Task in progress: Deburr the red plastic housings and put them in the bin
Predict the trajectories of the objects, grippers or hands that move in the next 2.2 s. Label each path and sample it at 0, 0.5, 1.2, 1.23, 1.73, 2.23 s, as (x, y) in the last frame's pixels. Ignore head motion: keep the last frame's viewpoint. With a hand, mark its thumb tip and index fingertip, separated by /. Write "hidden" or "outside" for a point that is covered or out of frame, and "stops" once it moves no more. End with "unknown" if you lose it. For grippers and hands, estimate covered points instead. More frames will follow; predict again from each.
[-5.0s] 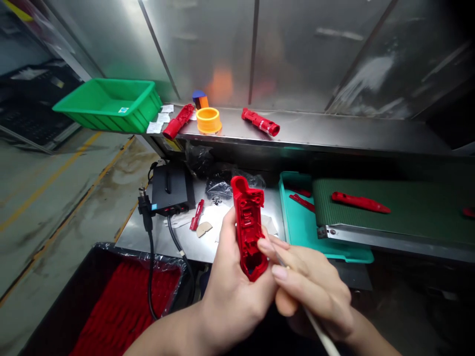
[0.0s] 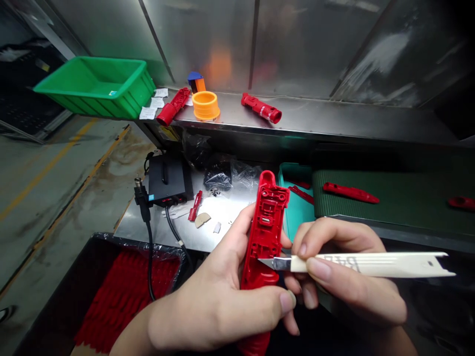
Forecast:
red plastic housing: (263, 252) (263, 251) (263, 251) (263, 251) (254, 239) (225, 224)
white craft knife: (356, 264) (354, 263) (351, 263) (350, 263) (379, 279) (353, 310)
left hand: (304, 300)/(294, 219) (304, 303)/(296, 227) (303, 299)/(293, 219) (303, 299)/(294, 220) (296, 272)/(270, 221) (280, 256)/(244, 218)
right hand: (309, 266)/(308, 265) (308, 262)/(309, 262) (305, 259)/(308, 261) (304, 258)/(307, 260) (347, 273)/(329, 257) (300, 291)/(302, 266)

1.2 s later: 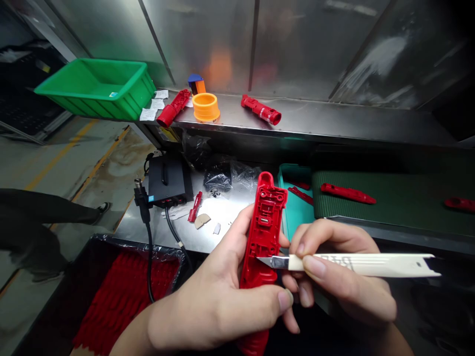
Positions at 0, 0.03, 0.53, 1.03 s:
red plastic housing: (262, 252) (262, 252) (253, 240) (225, 225)
white craft knife: (349, 264) (348, 264) (376, 280) (351, 310)
left hand: (302, 299)/(293, 220) (302, 299)/(293, 221) (295, 273)/(270, 223) (279, 257)/(244, 219)
right hand: (304, 260)/(306, 261) (303, 259)/(306, 261) (345, 274)/(327, 258) (299, 291)/(301, 267)

